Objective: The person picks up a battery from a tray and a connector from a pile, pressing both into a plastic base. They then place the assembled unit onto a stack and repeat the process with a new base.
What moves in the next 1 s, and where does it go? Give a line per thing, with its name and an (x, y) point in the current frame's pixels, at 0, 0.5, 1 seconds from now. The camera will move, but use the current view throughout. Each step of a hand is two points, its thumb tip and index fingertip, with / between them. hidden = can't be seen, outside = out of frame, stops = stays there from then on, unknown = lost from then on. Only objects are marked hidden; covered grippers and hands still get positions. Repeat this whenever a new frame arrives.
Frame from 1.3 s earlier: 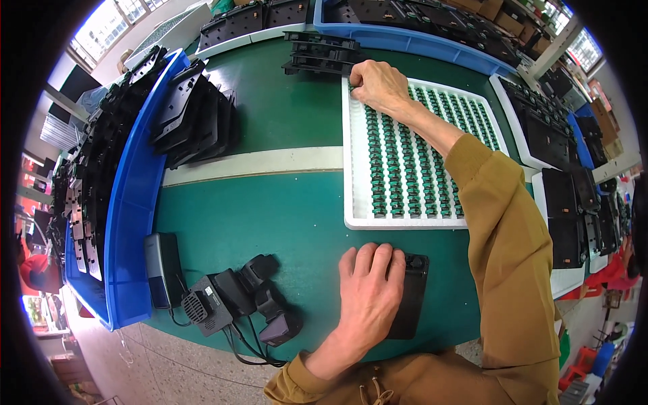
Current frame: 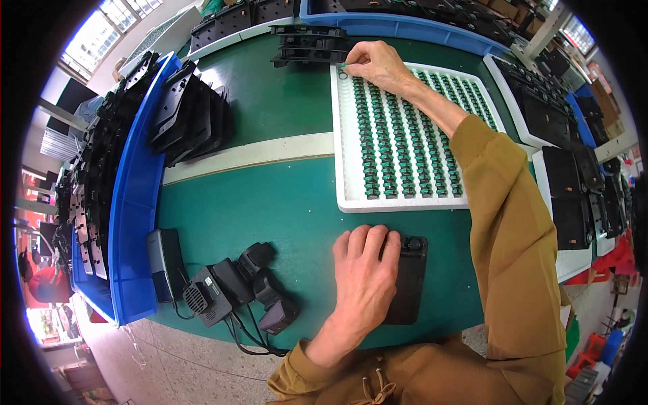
small round green battery: (343, 67) (419, 229) (416, 235)
right hand: (349, 71)/(348, 66) (426, 231)/(414, 220) (422, 240)/(412, 230)

